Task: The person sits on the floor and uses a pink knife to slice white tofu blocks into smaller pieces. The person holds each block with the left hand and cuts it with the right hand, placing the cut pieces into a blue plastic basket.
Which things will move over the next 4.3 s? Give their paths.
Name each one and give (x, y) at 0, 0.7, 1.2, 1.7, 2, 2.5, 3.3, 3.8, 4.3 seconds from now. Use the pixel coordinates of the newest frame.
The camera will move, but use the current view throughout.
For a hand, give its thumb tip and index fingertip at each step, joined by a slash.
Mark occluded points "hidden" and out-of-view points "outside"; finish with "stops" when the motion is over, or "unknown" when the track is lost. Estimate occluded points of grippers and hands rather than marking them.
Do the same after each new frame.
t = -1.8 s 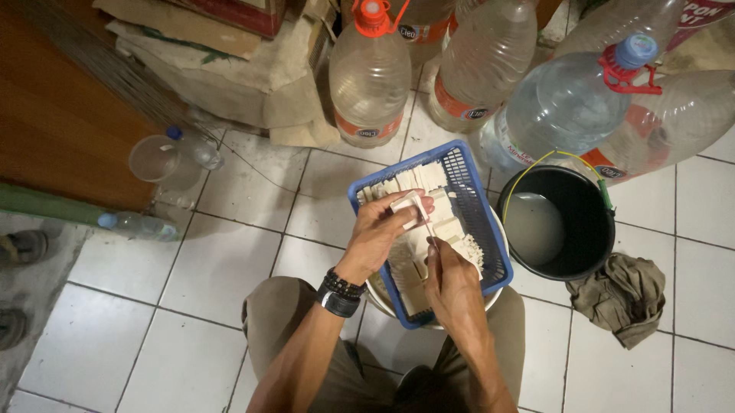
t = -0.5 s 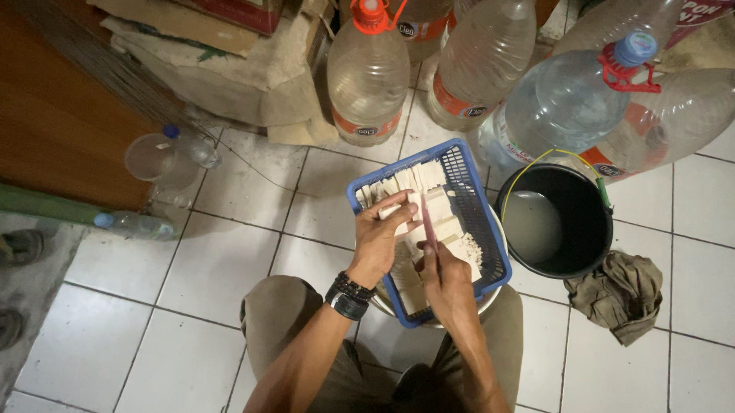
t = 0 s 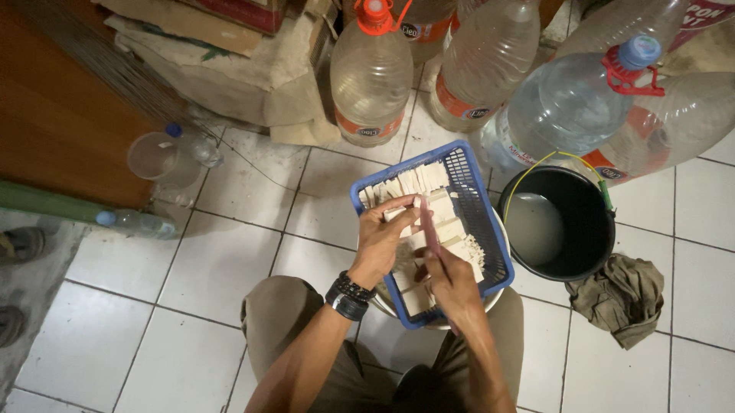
pink knife: (431, 232) (463, 182) (432, 224) (427, 231) (428, 231) (430, 230) (452, 207) (465, 194) (435, 236)
left hand: (417, 212)/(418, 198) (422, 215)/(419, 205) (411, 210)/(417, 187) (416, 215)/(425, 192) (421, 215)/(430, 199) (418, 212)/(420, 195) (411, 225)/(404, 215) (422, 225)/(416, 212) (414, 224)/(420, 203)
right hand: (429, 256)/(417, 257) (444, 178)/(462, 167) (437, 244)/(431, 243) (429, 252)/(426, 245) (425, 250)/(412, 254) (431, 250)/(424, 247) (433, 218)/(437, 215) (450, 196)/(466, 191) (441, 261)/(434, 257)

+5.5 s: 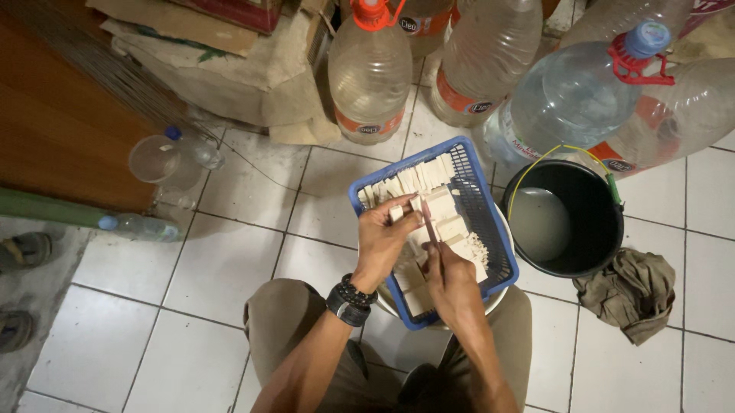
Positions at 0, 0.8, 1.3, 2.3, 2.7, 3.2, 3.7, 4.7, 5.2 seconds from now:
pink knife: (431, 229) (470, 183) (448, 213) (462, 178) (474, 184) (496, 216) (489, 236) (431, 227) (435, 228)
white tofu block: (402, 212) (407, 208) (407, 203) (410, 197) hidden hidden hidden hidden hidden
white tofu block: hidden hidden hidden hidden hidden (409, 224) (425, 215) (413, 213) (403, 212)
left hand: (420, 214)/(418, 197) (412, 220)/(407, 190) (407, 208)/(406, 189) (408, 209)/(407, 189) (425, 232)/(418, 218) (423, 245)/(426, 226) (425, 222)/(421, 210) (422, 215)/(431, 196) (420, 210)/(417, 190)
right hand: (434, 251)/(428, 248) (443, 198)/(453, 194) (445, 231)/(441, 228) (437, 196)/(451, 190) (457, 198)/(470, 184) (474, 230)/(482, 220) (468, 252)/(471, 238) (431, 256)/(429, 252) (436, 252)/(426, 251)

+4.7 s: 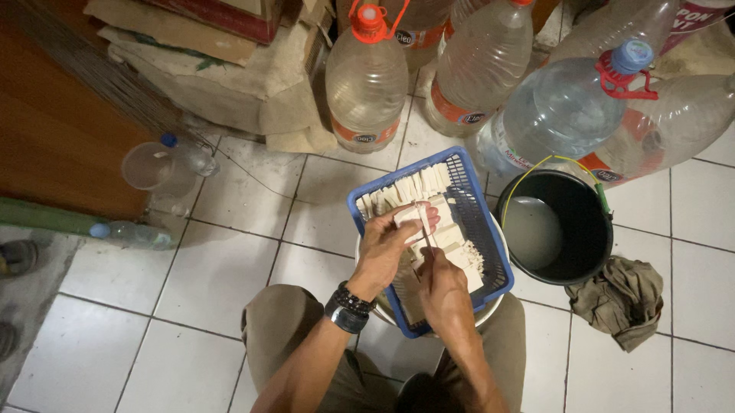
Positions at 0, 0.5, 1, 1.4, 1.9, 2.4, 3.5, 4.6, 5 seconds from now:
pink knife: (427, 235) (431, 236) (443, 235) (441, 203) (435, 199) (408, 229) (410, 236) (427, 219) (408, 231)
white tofu block: (410, 221) (400, 221) (398, 224) (404, 222) (370, 204) (390, 208) (387, 214) (388, 209) (393, 210)
left hand: (419, 223)/(427, 205) (417, 219)/(414, 200) (415, 221)/(416, 207) (417, 223)/(412, 202) (371, 194)/(374, 183) (396, 212)/(404, 193) (401, 216)/(402, 201) (388, 210)/(393, 191) (397, 216)/(407, 196)
right hand: (428, 263)/(425, 260) (433, 259)/(422, 259) (439, 258)/(429, 255) (420, 225)/(422, 216) (414, 216)/(422, 207) (415, 251)/(411, 244) (410, 252)/(397, 258) (424, 239)/(419, 233) (415, 255)/(411, 251)

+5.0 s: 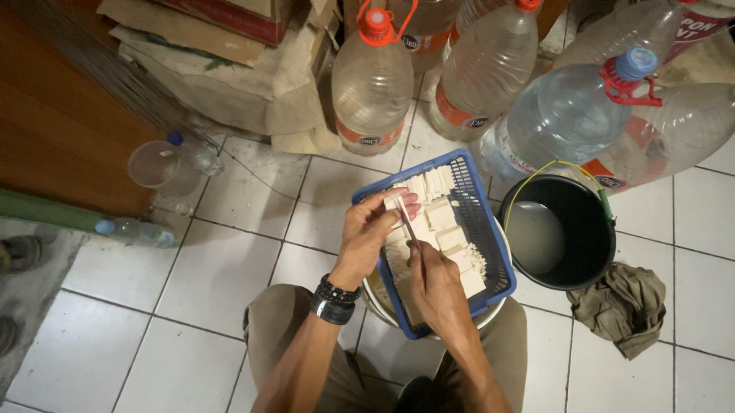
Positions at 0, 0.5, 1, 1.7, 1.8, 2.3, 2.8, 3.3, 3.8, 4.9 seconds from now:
pink knife: (409, 227) (407, 229) (413, 232) (432, 194) (431, 194) (424, 210) (402, 222) (402, 226) (406, 228) (423, 212)
white tofu block: (394, 206) (394, 211) (390, 210) (389, 201) (372, 195) (376, 196) (389, 197) (383, 210) (381, 209) (379, 196)
left hand: (398, 213)/(408, 192) (399, 214)/(408, 203) (401, 215)/(402, 198) (399, 204)/(393, 182) (381, 194)/(371, 190) (374, 196)/(379, 181) (392, 206)/(396, 185) (382, 209)/(394, 196) (396, 210)/(395, 194) (382, 206)/(380, 183)
right hand: (415, 251)/(411, 248) (408, 249)/(395, 256) (415, 249)/(408, 250) (407, 217)/(415, 210) (405, 211)/(414, 203) (411, 230)/(411, 223) (406, 243)/(400, 244) (404, 244)/(387, 253) (405, 245)/(398, 248) (411, 230)/(410, 224)

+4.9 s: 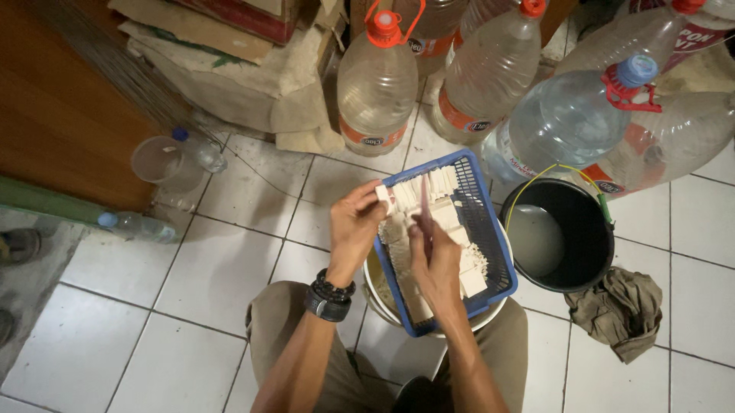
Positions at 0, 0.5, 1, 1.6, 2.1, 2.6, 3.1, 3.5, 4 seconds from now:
pink knife: (426, 211) (404, 221) (437, 202) (509, 208) (554, 265) (533, 267) (527, 266) (521, 259) (432, 240)
white tofu block: (382, 195) (394, 199) (407, 205) hidden hidden hidden hidden hidden hidden
white tofu block: hidden hidden hidden hidden hidden hidden (443, 198) (426, 209) (410, 219)
left hand: (385, 205)/(384, 181) (396, 210)/(398, 191) (408, 208)/(409, 187) (413, 212)/(414, 203) (459, 226)/(466, 207) (458, 226)/(458, 219) (444, 221)/(449, 217) (422, 200)/(422, 187) (417, 221)/(425, 202)
right hand: (414, 228)/(413, 223) (406, 241)/(397, 245) (413, 219)/(426, 207) (485, 217)/(492, 207) (520, 266)/(523, 258) (503, 269)/(504, 262) (499, 271)/(498, 264) (494, 268)/(494, 256) (440, 266)/(433, 259)

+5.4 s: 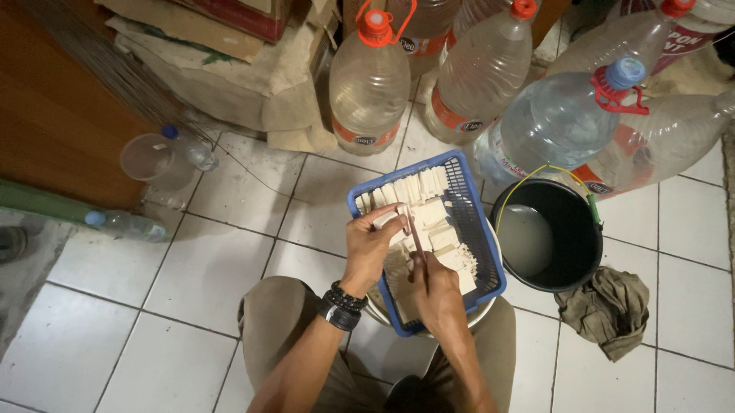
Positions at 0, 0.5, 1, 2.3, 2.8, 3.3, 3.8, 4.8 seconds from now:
pink knife: (416, 239) (424, 242) (441, 209) (408, 234) (410, 235) (408, 232) (445, 218) (407, 229)
white tofu block: (389, 223) (391, 226) (403, 229) (390, 212) (390, 218) (381, 214) (397, 222) (388, 210)
left hand: (404, 219)/(403, 206) (405, 224)/(405, 213) (416, 231)/(409, 207) (396, 218)/(403, 200) (403, 221)/(406, 207) (399, 215)/(399, 198) (410, 225)/(411, 208) (389, 215)/(396, 194)
right hand: (420, 262)/(415, 259) (423, 267)/(407, 268) (421, 231)/(422, 224) (413, 255)/(408, 251) (410, 255)/(391, 263) (411, 249)/(404, 250) (429, 237)/(430, 226) (414, 250)/(403, 249)

